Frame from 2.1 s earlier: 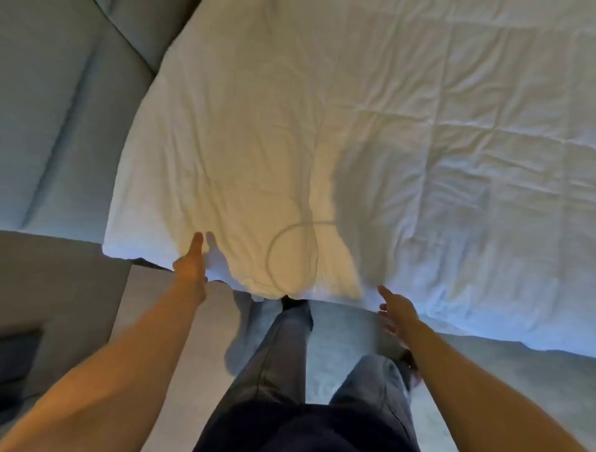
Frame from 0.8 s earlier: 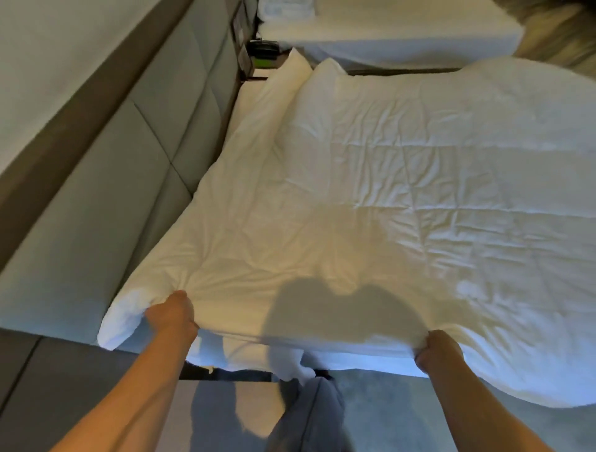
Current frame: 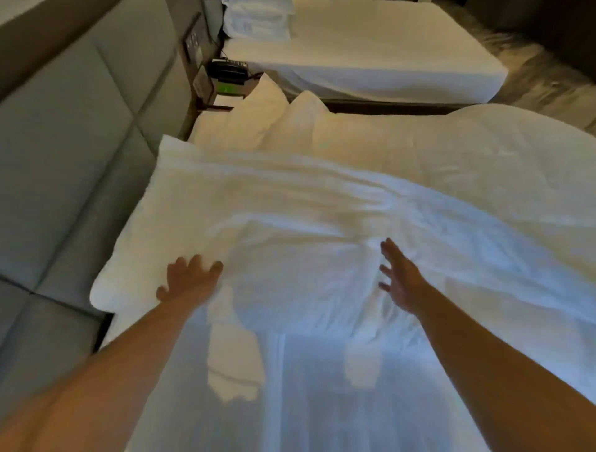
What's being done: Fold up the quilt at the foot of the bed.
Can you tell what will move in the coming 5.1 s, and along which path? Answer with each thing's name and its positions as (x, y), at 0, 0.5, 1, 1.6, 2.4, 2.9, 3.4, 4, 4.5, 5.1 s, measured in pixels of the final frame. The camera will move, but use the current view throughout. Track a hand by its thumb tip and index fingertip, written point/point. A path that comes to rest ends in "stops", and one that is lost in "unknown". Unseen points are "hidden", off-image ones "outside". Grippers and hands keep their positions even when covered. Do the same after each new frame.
white quilt: (400, 200) (377, 208) (403, 223) (415, 357) (315, 300) (301, 282) (381, 276) (467, 288) (466, 274) (558, 282)
left hand: (216, 258)/(199, 251) (163, 257)/(165, 277) (101, 268)/(93, 268) outside (112, 338)/(46, 352) (49, 332)/(5, 347) (274, 328)/(250, 301) (461, 343)/(424, 315) (453, 285)/(425, 267) (572, 340)/(541, 313)
right hand: (385, 246)/(384, 241) (399, 299)/(379, 311) (461, 308)/(451, 303) outside (262, 344)/(279, 314) (246, 310)/(264, 314) (354, 335)/(359, 308) outside (524, 294)/(526, 269) outside

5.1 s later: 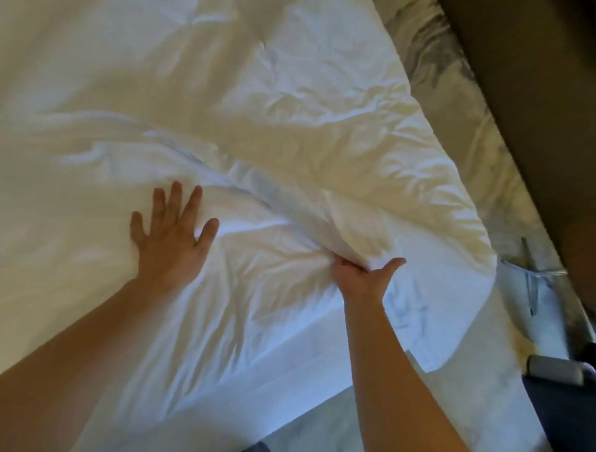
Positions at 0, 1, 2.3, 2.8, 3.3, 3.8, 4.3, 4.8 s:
white quilt: (196, 140) (361, 121) (441, 149) (394, 164) (410, 165) (433, 165) (439, 161) (414, 166)
left hand: (211, 223)/(196, 192) (366, 205)/(339, 186) (436, 253)/(420, 277) (438, 230)/(423, 229) (446, 209)/(424, 219) (466, 251)/(464, 262) (453, 204)/(437, 207) (380, 160)/(362, 175)
right hand: (398, 240)/(363, 239) (485, 180)/(508, 179) (515, 121)/(491, 127) (450, 126)/(432, 140) (456, 143)/(439, 158) (485, 188)/(465, 197) (485, 150)/(476, 131) (459, 137)/(461, 148)

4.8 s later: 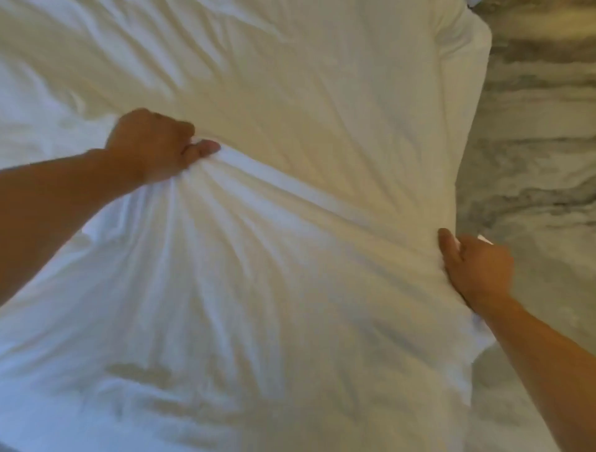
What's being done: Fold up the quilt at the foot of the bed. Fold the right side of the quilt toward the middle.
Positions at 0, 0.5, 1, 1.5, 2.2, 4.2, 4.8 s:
white quilt: (233, 177) (313, 226) (338, 207) (328, 152) (333, 97) (428, 68) (394, 163)
left hand: (217, 151)/(175, 153) (370, 309)/(346, 268) (388, 314)/(358, 286) (428, 202)/(385, 192) (378, 177)/(346, 186) (448, 138)/(422, 142) (438, 140)/(415, 161)
right hand: (438, 231)/(457, 266) (460, 315)/(443, 315) (451, 329)/(446, 351) (505, 205)/(496, 207) (409, 45)/(392, 55) outside (507, 194)/(480, 184)

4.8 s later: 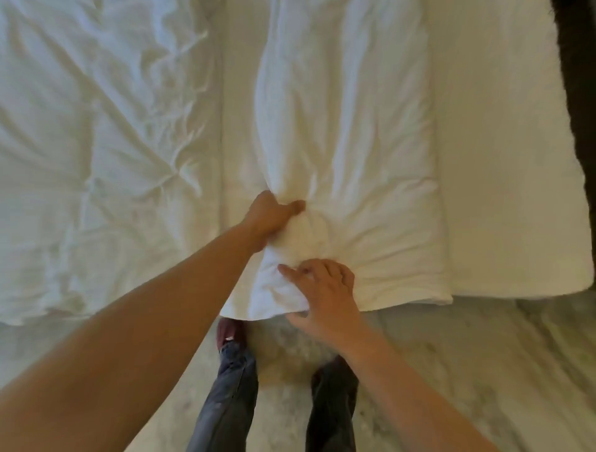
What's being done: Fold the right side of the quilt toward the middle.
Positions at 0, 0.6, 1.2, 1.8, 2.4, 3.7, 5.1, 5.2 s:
white quilt: (223, 130) (207, 130) (188, 117) (139, 60) (188, 66) (247, 53) outside outside
left hand: (309, 200)/(293, 201) (248, 199)/(223, 199) (229, 237)/(247, 209) (177, 171)/(207, 155) (160, 118)/(190, 98) outside outside outside
right hand: (291, 306)/(288, 271) (341, 266)/(348, 266) (311, 262)/(308, 274) (194, 182)/(247, 197) (203, 184)/(246, 199) (228, 115)/(256, 126) (217, 1)/(213, 25) outside/(224, 12)

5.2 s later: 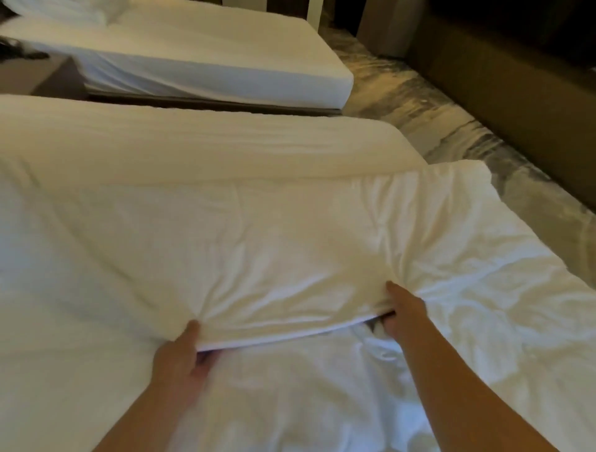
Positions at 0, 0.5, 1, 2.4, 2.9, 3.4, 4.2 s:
white quilt: (270, 298) (189, 329) (142, 348) outside outside outside outside
left hand: (199, 325)/(199, 327) (96, 289)/(95, 292) (90, 332)/(90, 331) outside outside outside outside
right hand: (381, 286)/(388, 288) (253, 300)/(257, 303) (218, 302)/(220, 307) (32, 345)/(57, 346) (34, 341)/(45, 346) outside outside

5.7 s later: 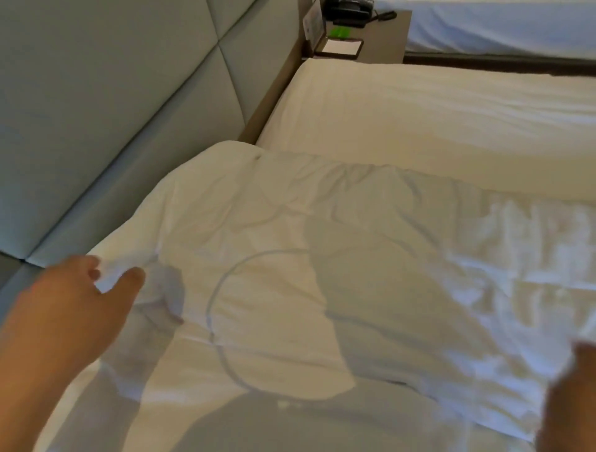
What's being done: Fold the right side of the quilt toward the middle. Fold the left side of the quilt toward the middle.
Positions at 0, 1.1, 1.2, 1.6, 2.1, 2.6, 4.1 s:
white quilt: (372, 317) (355, 271) (354, 279) (334, 333) (332, 341) (340, 348) outside
left hand: (121, 251)/(104, 281) (232, 94)/(204, 105) (241, 111)/(213, 117) (233, 239)/(172, 217) (184, 219)/(167, 259) (182, 257)/(187, 284) outside
right hand: (502, 256)/(552, 243) (364, 228)/(384, 198) (364, 226)/(383, 196) (359, 244)/(365, 222) (384, 301)/(394, 267) (407, 321)/(421, 287) outside

